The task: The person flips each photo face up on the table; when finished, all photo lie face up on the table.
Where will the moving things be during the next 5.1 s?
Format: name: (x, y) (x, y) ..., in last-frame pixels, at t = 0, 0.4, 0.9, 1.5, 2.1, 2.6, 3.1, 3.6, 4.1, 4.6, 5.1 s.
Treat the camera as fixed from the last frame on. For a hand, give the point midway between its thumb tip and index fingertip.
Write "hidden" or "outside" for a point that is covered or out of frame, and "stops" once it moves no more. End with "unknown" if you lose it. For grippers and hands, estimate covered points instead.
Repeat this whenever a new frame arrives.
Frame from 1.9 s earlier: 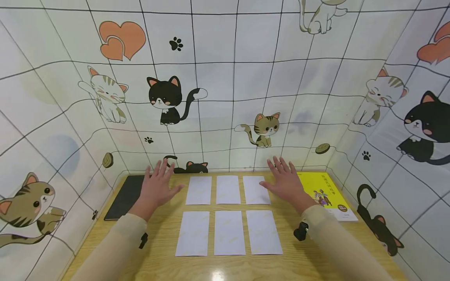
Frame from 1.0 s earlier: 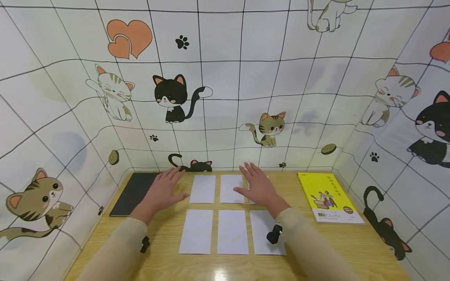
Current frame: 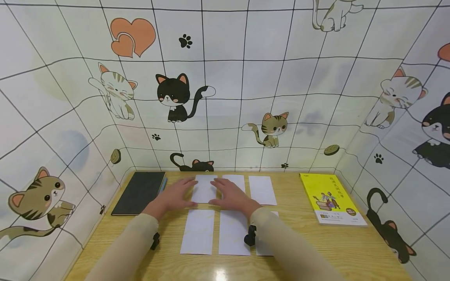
left hand: (200, 193) (203, 195) (204, 195) (204, 195) (204, 195) (205, 195) (204, 195) (202, 195) (202, 192) (203, 185) (202, 180)
right hand: (213, 192) (207, 196) (207, 196) (207, 196) (207, 197) (207, 197) (207, 197) (208, 195) (208, 192) (207, 185) (207, 179)

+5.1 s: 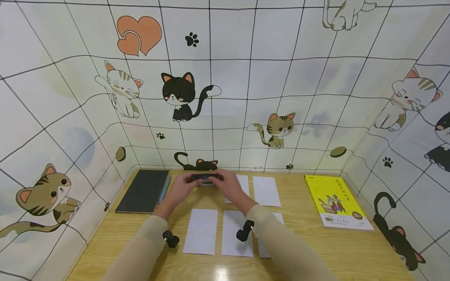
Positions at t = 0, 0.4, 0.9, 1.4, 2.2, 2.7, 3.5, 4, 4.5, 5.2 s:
right hand: (211, 178) (211, 172) (212, 167) (213, 163) (218, 163) (224, 170) (222, 184) (222, 183) (226, 178) (224, 184)

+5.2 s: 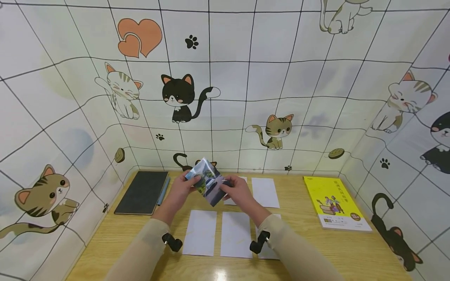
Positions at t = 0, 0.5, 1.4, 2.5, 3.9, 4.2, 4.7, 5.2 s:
left hand: (202, 175) (205, 171) (210, 176) (199, 178) (199, 182) stops
right hand: (223, 185) (216, 194) (217, 186) (223, 177) (221, 181) (220, 182) stops

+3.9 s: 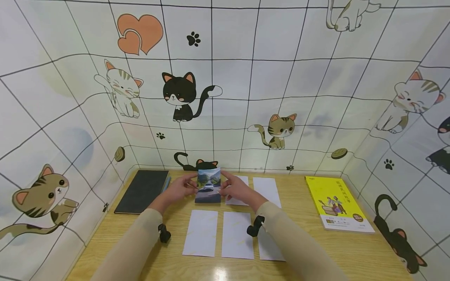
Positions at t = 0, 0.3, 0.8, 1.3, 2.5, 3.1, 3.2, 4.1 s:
left hand: (200, 182) (200, 183) (201, 184) (201, 184) (201, 186) (218, 188) (222, 190) (236, 195)
right hand: (223, 181) (222, 182) (222, 184) (222, 185) (223, 187) (243, 192) (245, 194) (242, 195)

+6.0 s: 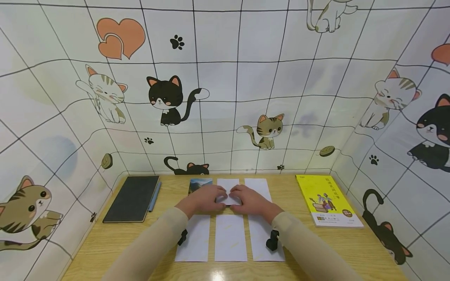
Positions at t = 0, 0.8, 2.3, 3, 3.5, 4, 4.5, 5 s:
left hand: (229, 202) (230, 202) (229, 190) (231, 182) (230, 175) (226, 179) (230, 188) (231, 192)
right hand: (233, 202) (232, 202) (232, 190) (233, 181) (234, 175) (235, 172) stops

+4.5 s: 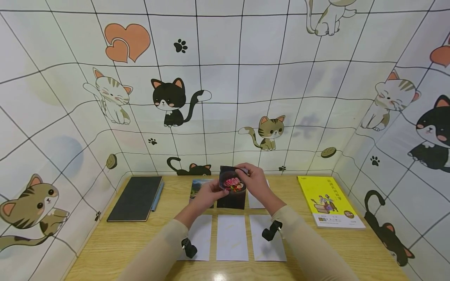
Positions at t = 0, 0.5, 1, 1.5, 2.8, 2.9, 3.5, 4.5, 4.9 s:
white-backed dark photo of a plate of food: (233, 187) (233, 187) (230, 184) (225, 182) (228, 184) (228, 184) (223, 183) (224, 188) (228, 184)
left hand: (232, 188) (232, 192) (223, 187) (218, 176) (221, 185) (221, 185) (216, 177) (221, 175) (220, 178)
right hand: (238, 170) (239, 169) (244, 172) (244, 181) (246, 174) (246, 174) (241, 192) (235, 184) (239, 181)

